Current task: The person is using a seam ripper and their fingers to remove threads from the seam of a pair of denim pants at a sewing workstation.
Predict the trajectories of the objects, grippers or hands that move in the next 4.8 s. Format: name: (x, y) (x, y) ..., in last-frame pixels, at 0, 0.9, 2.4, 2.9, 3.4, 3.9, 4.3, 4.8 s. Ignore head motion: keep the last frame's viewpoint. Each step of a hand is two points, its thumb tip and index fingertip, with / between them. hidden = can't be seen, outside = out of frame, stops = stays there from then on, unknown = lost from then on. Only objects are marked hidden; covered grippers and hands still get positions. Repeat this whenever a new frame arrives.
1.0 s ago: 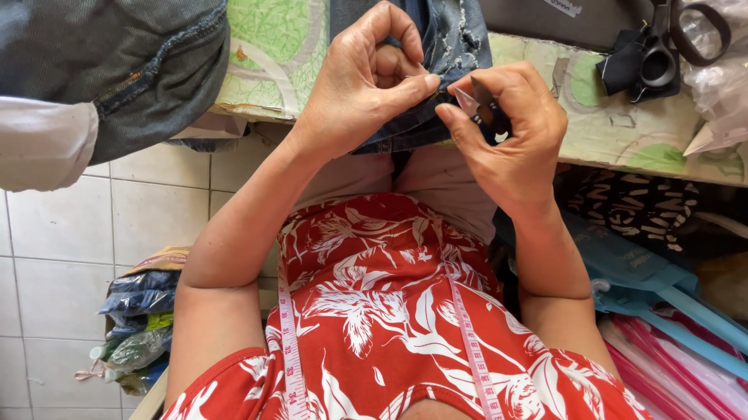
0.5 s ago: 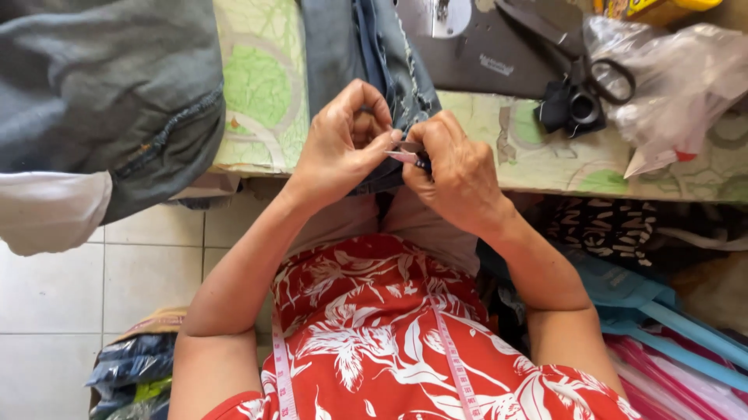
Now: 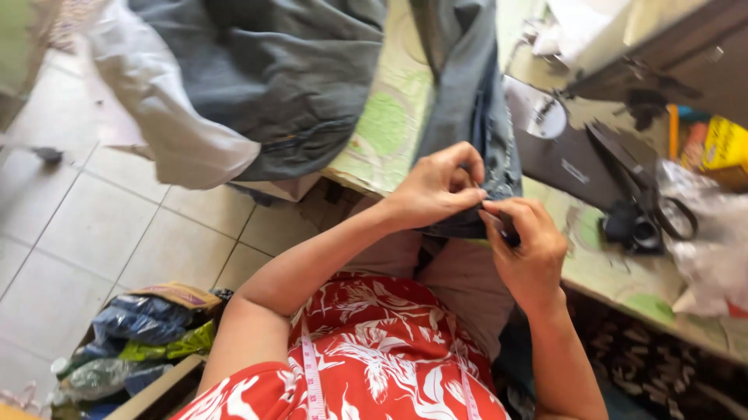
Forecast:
blue denim pants: (467, 117) (473, 135) (489, 189) (489, 188) (488, 190) (490, 187) (494, 191) (484, 186)
small black thread snips: (501, 224) hidden (501, 226) (495, 220) (511, 213) (498, 229) (574, 229) (515, 234)
left hand: (479, 193)/(479, 175) (485, 189)/(470, 180) (476, 199)/(471, 180) (477, 198)/(470, 180) (478, 198)/(469, 180) (477, 198)/(470, 182) (477, 200)/(473, 185) (473, 232)/(485, 207)
right hand: (484, 210)/(485, 204) (543, 242)/(547, 253) (489, 218)/(495, 220) (488, 215)/(495, 219) (502, 212)/(511, 218) (476, 210)/(483, 201) (536, 215)/(535, 229) (487, 219)/(496, 202)

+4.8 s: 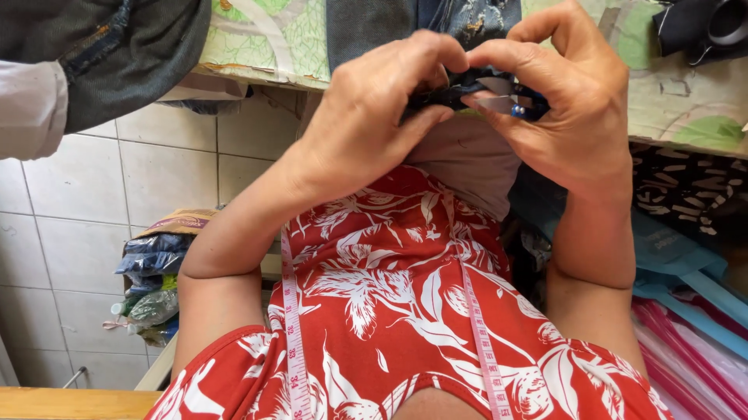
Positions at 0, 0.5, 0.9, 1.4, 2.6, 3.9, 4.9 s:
blue denim pants: (450, 23) (433, 58) (428, 69) (429, 72) (467, 69) (447, 74) outside
small black thread snips: (510, 98) (501, 126) (492, 132) (507, 139) (512, 131) (529, 42) (530, 48)
left hand: (445, 109)/(455, 67) (450, 121)/(447, 123) (442, 134)/(442, 134) (445, 137)/(442, 140) (406, 91)/(442, 98) (445, 64)/(428, 75) (476, 65)/(471, 62)
right hand: (463, 82)/(474, 48) (476, 104)/(476, 105) (473, 132)/(490, 119) (471, 135)/(500, 120) (492, 100)/(487, 101) (474, 50)/(478, 57) (488, 35)/(482, 67)

